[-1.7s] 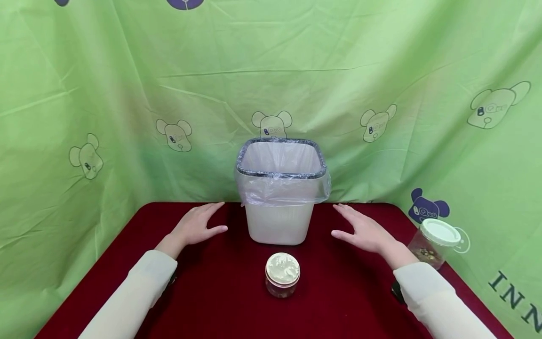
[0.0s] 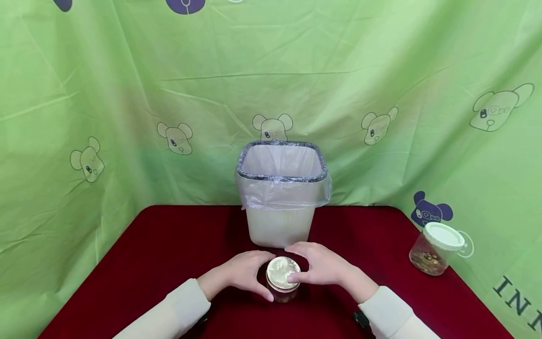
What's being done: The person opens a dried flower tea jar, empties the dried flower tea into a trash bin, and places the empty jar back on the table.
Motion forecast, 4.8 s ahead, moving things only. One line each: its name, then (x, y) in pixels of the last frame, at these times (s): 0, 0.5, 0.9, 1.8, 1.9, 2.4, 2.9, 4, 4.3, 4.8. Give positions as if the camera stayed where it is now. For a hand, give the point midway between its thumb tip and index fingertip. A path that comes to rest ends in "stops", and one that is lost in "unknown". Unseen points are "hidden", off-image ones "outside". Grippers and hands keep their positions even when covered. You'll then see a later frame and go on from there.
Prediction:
right hand: (292, 266) (285, 279) (285, 279) (285, 278) (286, 278) (283, 275) (285, 281) (290, 275) stops

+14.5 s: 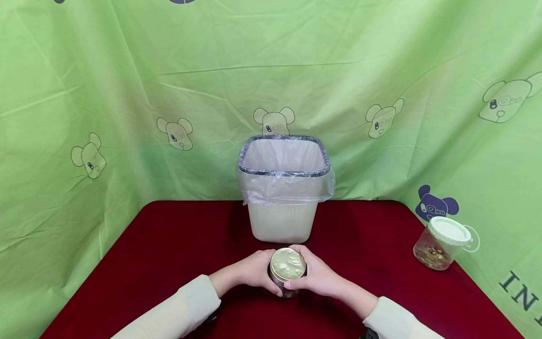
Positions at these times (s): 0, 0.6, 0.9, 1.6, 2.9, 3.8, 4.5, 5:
small clear jar of dried flower tea: (286, 285) (286, 278) stops
round gold jar lid: (288, 264) (296, 253) (305, 247) (319, 247) (313, 257) (312, 260) stops
right hand: (292, 269) (301, 258) (310, 250) (325, 251) (321, 261) (321, 265) (324, 257) (333, 225)

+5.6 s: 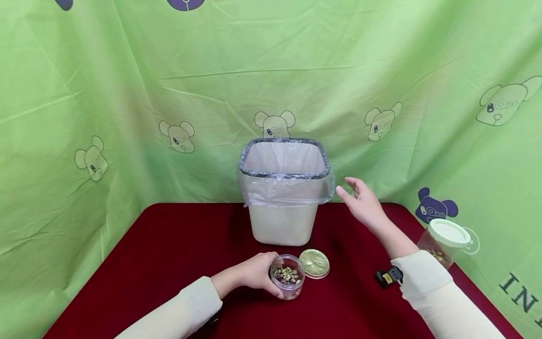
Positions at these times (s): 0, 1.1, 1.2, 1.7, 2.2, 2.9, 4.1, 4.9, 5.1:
small clear jar of dried flower tea: (287, 277) (288, 277) (287, 277) (287, 277) (281, 266) (261, 245) (218, 187) (225, 150) (234, 145)
left hand: (289, 282) (289, 282) (289, 283) (287, 282) (284, 272) (265, 248) (220, 188) (229, 150) (238, 146)
right hand: (349, 183) (329, 161) stops

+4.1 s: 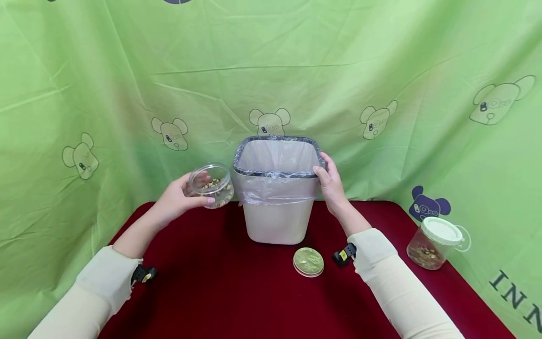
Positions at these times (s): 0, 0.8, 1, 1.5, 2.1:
small clear jar of dried flower tea: (212, 186) (219, 148) (228, 143) (246, 141) (260, 139)
left hand: (214, 187) (222, 149) (232, 144) (251, 141) (261, 140)

